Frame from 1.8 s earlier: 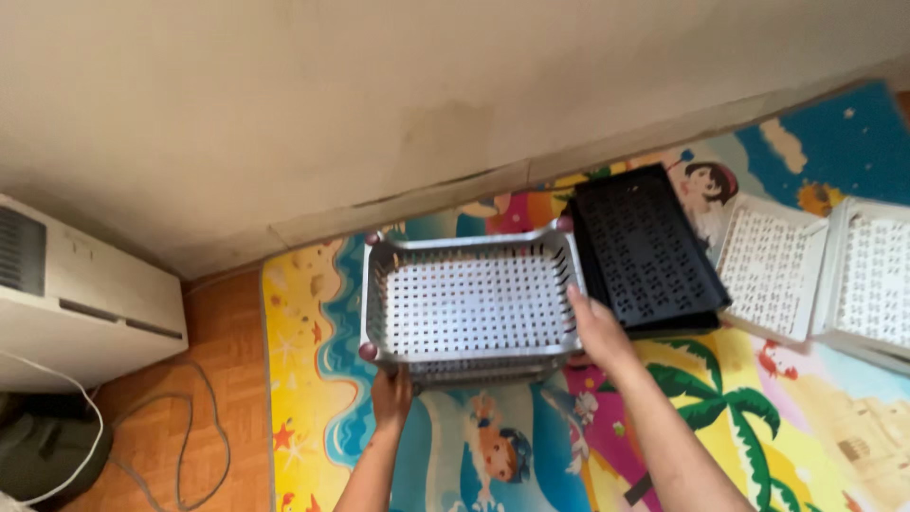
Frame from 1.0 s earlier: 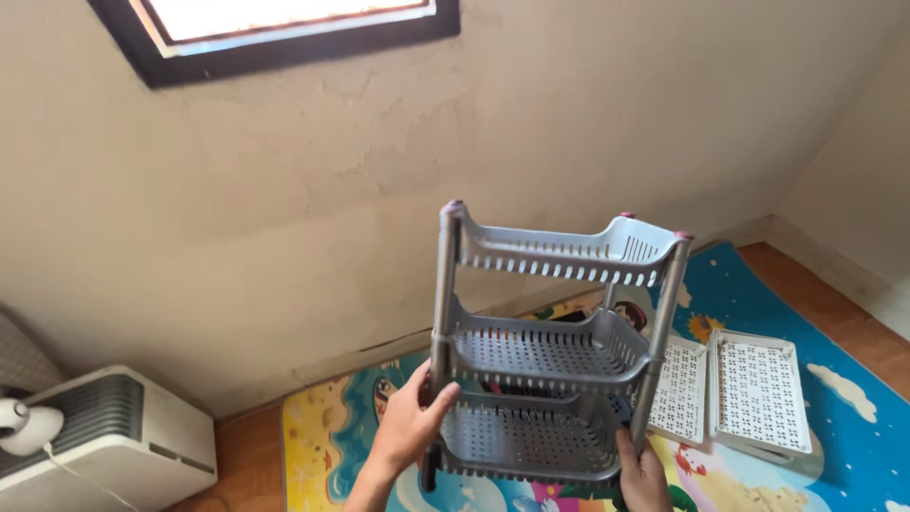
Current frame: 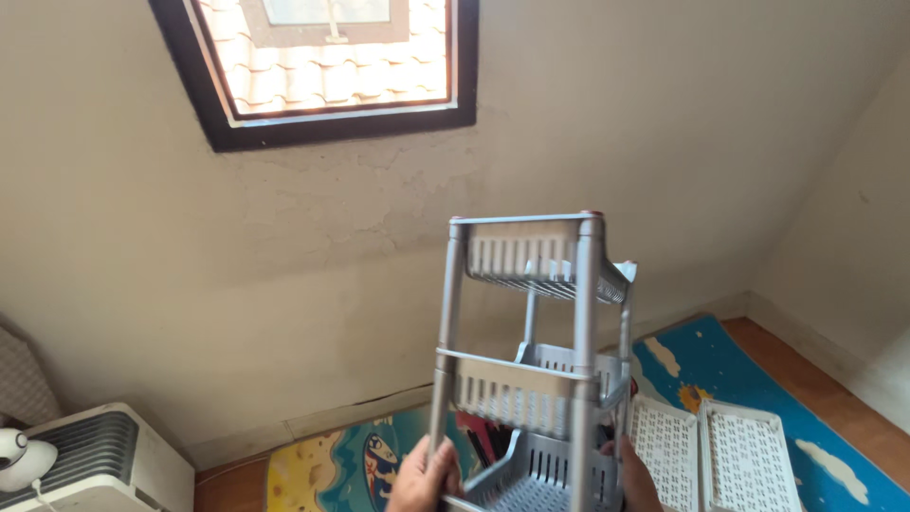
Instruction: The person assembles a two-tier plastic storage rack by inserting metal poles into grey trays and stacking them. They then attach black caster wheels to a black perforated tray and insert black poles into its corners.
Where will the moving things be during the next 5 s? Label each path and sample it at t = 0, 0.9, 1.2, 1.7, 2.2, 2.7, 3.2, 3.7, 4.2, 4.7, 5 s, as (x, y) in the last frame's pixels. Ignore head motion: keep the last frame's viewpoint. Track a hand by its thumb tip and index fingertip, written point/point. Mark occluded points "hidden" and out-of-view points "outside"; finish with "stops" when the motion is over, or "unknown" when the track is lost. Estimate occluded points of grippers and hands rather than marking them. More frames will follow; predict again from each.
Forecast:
grey three-tier plastic rack: (529, 381) (568, 385) (588, 392) (561, 381) (555, 378) (574, 389) (559, 349) (601, 372) (624, 401) (611, 393) (599, 376)
left hand: (451, 440)/(462, 438) (446, 424)/(422, 405) (451, 419)/(454, 435) (445, 443)/(452, 459) (431, 403)/(455, 407) (433, 419)/(444, 415) (468, 415)/(444, 394) (566, 485)/(504, 435) (458, 416)/(436, 401) (498, 443)/(453, 418) (519, 437)/(484, 427)
right hand: (622, 426)/(601, 432) (696, 450)/(658, 466) (686, 452)/(646, 455) (691, 436)/(651, 446) (661, 449)/(650, 459) (656, 420)/(638, 415) (658, 432)/(645, 426) (598, 431)/(594, 400) (619, 426)/(604, 385) (728, 441)/(732, 431) (637, 504)/(648, 469)

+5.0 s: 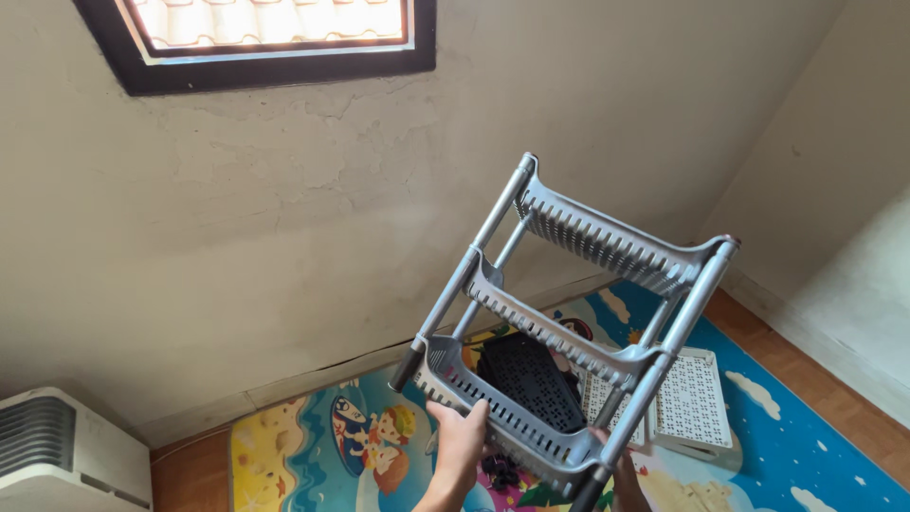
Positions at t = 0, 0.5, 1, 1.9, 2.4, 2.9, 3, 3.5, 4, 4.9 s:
grey three-tier plastic rack: (562, 334) (569, 288) (570, 290) (568, 325) (546, 310) (516, 316) (518, 315) (518, 322) (512, 334) (500, 382)
left hand: (485, 398)/(449, 389) (471, 410)/(416, 371) (452, 414)/(418, 329) (393, 353)/(403, 317) (436, 363)/(414, 312) (407, 337)/(413, 326) (410, 333)/(415, 325) (423, 334)/(425, 315) (420, 373)/(418, 347) (411, 399)/(417, 387)
right hand: (596, 451)/(606, 418) (589, 443)/(614, 402) (617, 455)/(648, 410) (681, 339)/(660, 324) (662, 276)/(631, 281) (680, 302)/(651, 312) (667, 343)/(629, 353) (605, 379)/(593, 363) (608, 377)/(591, 392) (590, 328)/(575, 338)

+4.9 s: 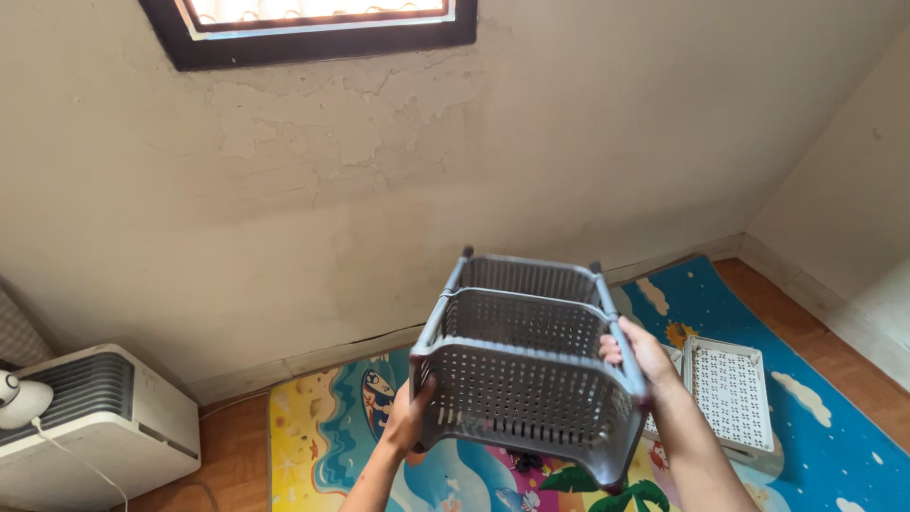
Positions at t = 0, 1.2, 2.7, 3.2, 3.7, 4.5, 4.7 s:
grey three-tier plastic rack: (526, 367) (417, 378) (366, 379) (364, 387) stops
black perforated tray: (555, 411) (555, 411) (555, 411) (555, 411) (555, 411) (573, 348) (569, 354)
left hand: (435, 378)/(442, 368) (332, 399)/(346, 390) (289, 404)/(306, 394) (284, 452)/(293, 433) (512, 467)/(494, 457) (517, 488)/(505, 470) (517, 494)/(505, 478)
right hand: (623, 317)/(606, 326) (499, 345)/(483, 333) (434, 358)/(425, 356) (481, 413)/(484, 397) (616, 407)/(609, 397) (626, 385)/(631, 380) (622, 388)/(624, 386)

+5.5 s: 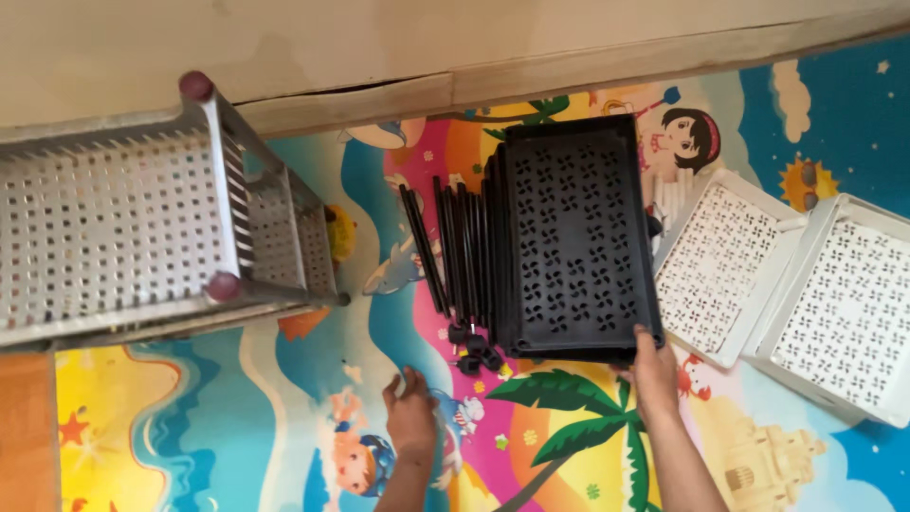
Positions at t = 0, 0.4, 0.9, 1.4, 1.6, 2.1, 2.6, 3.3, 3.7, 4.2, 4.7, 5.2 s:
black perforated tray: (580, 235) (573, 239) (609, 246) (574, 309) (577, 322) (597, 362) (609, 336) (559, 374) (532, 364) (572, 387) (546, 412) (312, 412)
left hand: (430, 403)/(420, 375) (421, 416)/(410, 389) (427, 379)/(416, 359) (487, 348)/(478, 311) (505, 375)/(486, 326) (357, 299)/(364, 276) (402, 348)/(423, 329) (511, 399)/(461, 353) (456, 400)/(435, 353) (428, 393)/(419, 343) (390, 390)/(445, 354) outside/(268, 442)
right hand: (643, 327)/(635, 322) (629, 315)/(630, 314) (671, 336)/(660, 340) (654, 393)/(647, 389) (671, 382)/(653, 371) (753, 303)/(728, 312) (751, 312)/(735, 299) (612, 441)/(651, 405) (695, 406)/(657, 367) (630, 390)/(601, 379) (550, 469)/outside (495, 398)/(502, 375)

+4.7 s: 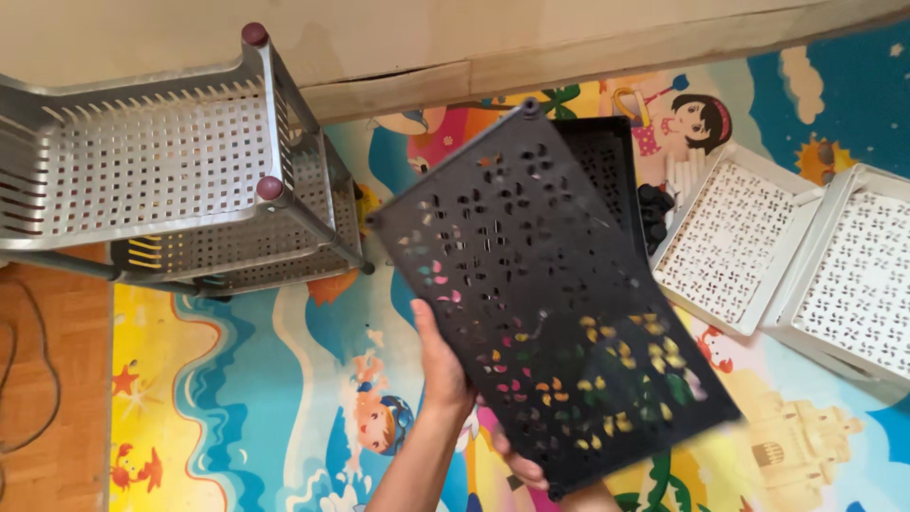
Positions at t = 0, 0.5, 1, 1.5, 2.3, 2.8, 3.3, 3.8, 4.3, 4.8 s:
black perforated tray: (555, 299) (346, 309) (372, 333) (392, 333) (553, 336) (550, 326) (522, 310) (475, 296) (353, 303) (358, 304)
black caster wheel: (503, 326) (503, 326) (506, 330) (580, 297) (541, 221) (587, 210) (586, 201) (524, 226) (322, 213) (336, 226)
left hand: (414, 308)/(466, 286) (295, 382)/(306, 337) (322, 387)/(330, 356) (327, 368)/(346, 353) (531, 325)/(498, 283) (551, 322)/(505, 268) (541, 332)/(493, 269) (500, 335)/(441, 278) (348, 317)/(294, 291) (356, 322)/(306, 297)
right hand: (558, 394)/(512, 427) (510, 358)/(518, 338) (503, 344)/(511, 331) (597, 311)/(590, 298) (567, 248)/(596, 188) (603, 241)/(628, 181) (595, 232)/(620, 175) (557, 213)/(550, 232) (490, 348)/(497, 332) (475, 346)/(479, 325)

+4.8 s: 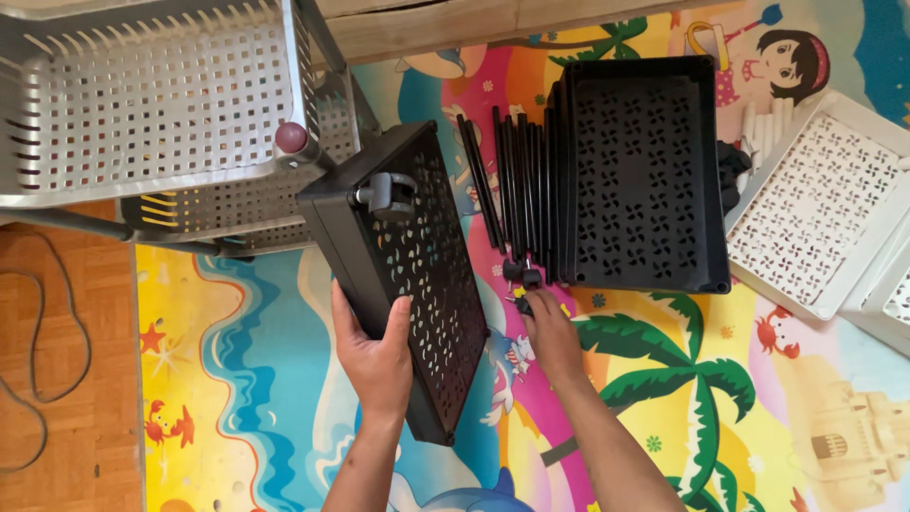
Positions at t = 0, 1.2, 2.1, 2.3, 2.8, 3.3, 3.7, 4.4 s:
black perforated tray: (405, 277) (490, 297) (509, 285) (517, 270) (506, 279) (384, 167) (406, 168) (538, 154)
black caster wheel: (390, 195) (442, 240) (500, 339) (537, 379) (503, 373) (345, 80) (350, 68) outside
black caster wheel: (526, 303) (637, 144) (656, 171) (670, 186) (654, 183) outside outside outside
black caster wheel: (532, 279) (532, 279) (532, 279) (532, 279) (532, 279) (532, 279) (573, 306) (696, 387)
left hand: (404, 299)/(347, 267) (443, 326)/(407, 277) (472, 389)/(432, 325) (495, 393)/(458, 343) (479, 401)/(431, 342) (436, 259)/(348, 231) (433, 242)/(354, 208) (483, 141)/(455, 120)
right hand: (524, 318)/(530, 296) (628, 166)/(645, 122) (695, 156)/(605, 128) (723, 140)/(597, 128) (733, 146)/(600, 125) (539, 330)/(540, 315) (520, 303)/(529, 288) (683, 413)/(710, 361)

